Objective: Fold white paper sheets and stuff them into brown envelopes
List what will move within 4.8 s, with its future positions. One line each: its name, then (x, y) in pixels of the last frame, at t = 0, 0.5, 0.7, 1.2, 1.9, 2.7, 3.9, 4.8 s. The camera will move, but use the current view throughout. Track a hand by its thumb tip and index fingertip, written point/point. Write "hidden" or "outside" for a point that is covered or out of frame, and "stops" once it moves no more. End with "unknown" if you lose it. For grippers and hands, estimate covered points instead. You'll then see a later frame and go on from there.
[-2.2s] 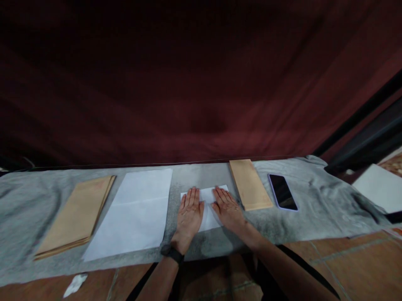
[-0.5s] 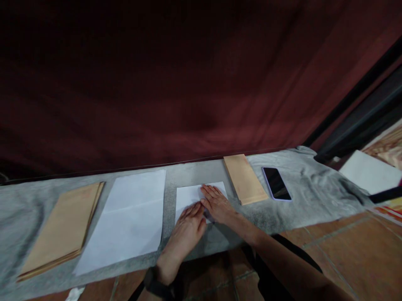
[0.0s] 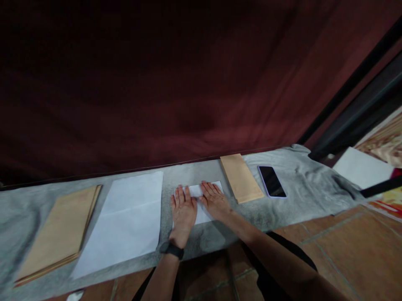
left hand: (191, 199)/(186, 189) (179, 204)/(174, 193) (177, 208)/(176, 194) (201, 202)/(198, 191) (189, 204)/(181, 194) (193, 215)/(187, 200) (190, 226)/(184, 210) (190, 204)/(185, 192)
right hand: (201, 198)/(201, 186) (207, 196)/(208, 184) (201, 201)/(201, 188) (201, 205)/(196, 193) (213, 200)/(216, 187) (215, 213)/(216, 197) (219, 219)/(219, 202) (208, 197)/(212, 184)

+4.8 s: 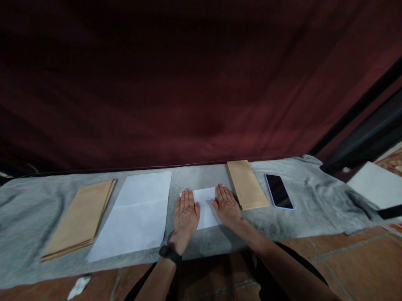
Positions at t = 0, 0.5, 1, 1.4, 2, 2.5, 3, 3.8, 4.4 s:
folded white paper sheet: (205, 207) (207, 207) (206, 208) (212, 194) (195, 195) (205, 201) stops
left hand: (195, 206)/(191, 193) (191, 206)/(184, 194) (194, 204)/(187, 192) (214, 213)/(213, 192) (193, 199)/(191, 194) (186, 211)/(180, 196) (185, 211)/(185, 197) (194, 207)/(188, 195) (200, 200)/(198, 188)
right hand: (213, 201)/(217, 188) (221, 199)/(224, 185) (222, 191)/(222, 195) (226, 181)/(225, 181) (218, 195)/(217, 192) (223, 193)/(222, 182) (205, 212)/(203, 199) (219, 205)/(219, 192) (207, 197)/(207, 186)

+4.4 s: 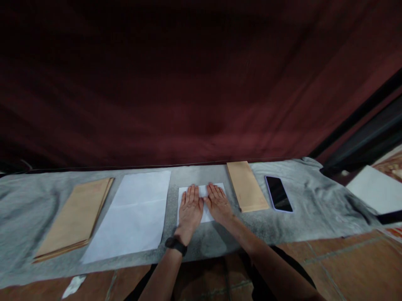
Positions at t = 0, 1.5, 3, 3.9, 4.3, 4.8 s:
folded white paper sheet: (203, 202) (206, 200) (208, 199) (207, 194) stops
left hand: (199, 201)/(197, 189) (198, 204)/(192, 192) (195, 220)/(209, 214) (192, 203)/(193, 207) (191, 196)/(193, 196) (192, 195)/(193, 189)
right hand: (206, 198)/(207, 187) (226, 195)/(224, 192) (231, 205)/(223, 204) (223, 196)/(220, 194) (222, 195)/(224, 183) (221, 195)/(223, 182)

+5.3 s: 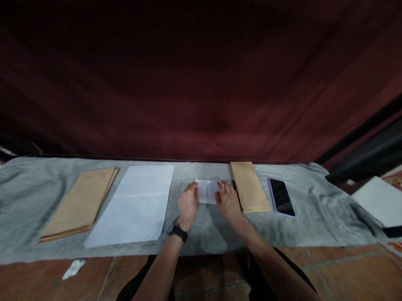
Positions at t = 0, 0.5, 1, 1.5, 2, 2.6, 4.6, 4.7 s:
folded white paper sheet: (209, 191) (210, 191) (210, 191) (209, 191) (210, 191) (210, 191) (204, 198) (205, 198)
left hand: (196, 189)/(197, 185) (195, 190)/(197, 185) (212, 197)/(206, 185) (198, 197)/(193, 186) stops
right hand: (218, 193)/(217, 183) (209, 199)/(208, 188) (215, 196)/(213, 185) (219, 194)/(222, 182) (214, 204)/(216, 191) (211, 215)/(214, 197) (221, 199)/(220, 191) (222, 201)/(220, 190)

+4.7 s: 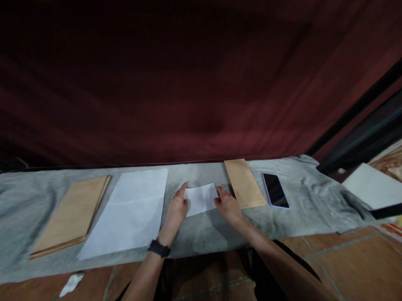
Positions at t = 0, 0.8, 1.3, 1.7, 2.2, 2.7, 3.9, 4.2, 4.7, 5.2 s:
folded white paper sheet: (201, 198) (202, 199) (200, 199) (201, 199) (198, 193) (194, 190) (200, 202) stops
left hand: (184, 201)/(185, 184) (198, 204)/(193, 192) (192, 206)/(189, 192) (207, 214)/(203, 198) (200, 207)/(199, 192) (192, 193)/(195, 191) (187, 205)/(186, 192) (186, 205)/(187, 194) (209, 214)/(201, 196) (207, 217)/(199, 197)
right hand: (218, 200)/(216, 189) (210, 201)/(211, 188) (216, 200)/(216, 188) (217, 197)/(217, 191) (211, 190)/(213, 195) (208, 194)/(208, 193) (207, 201)/(204, 191) (201, 210)/(198, 199) (204, 212)/(199, 199) (211, 210)/(208, 196)

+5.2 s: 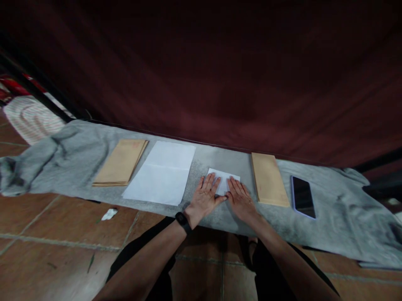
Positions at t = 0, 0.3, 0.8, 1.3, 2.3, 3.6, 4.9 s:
left hand: (225, 199)/(220, 179) (224, 197)/(220, 179) (221, 194)/(216, 178) (220, 187)/(222, 176) (213, 185)/(211, 172) (206, 185)/(211, 181) (218, 184)/(216, 171)
right hand: (229, 194)/(228, 181) (231, 195)/(231, 182) (236, 197)/(234, 182) (220, 204)/(221, 189) (219, 191)/(221, 179) (230, 197)/(224, 185) (232, 179)/(231, 171)

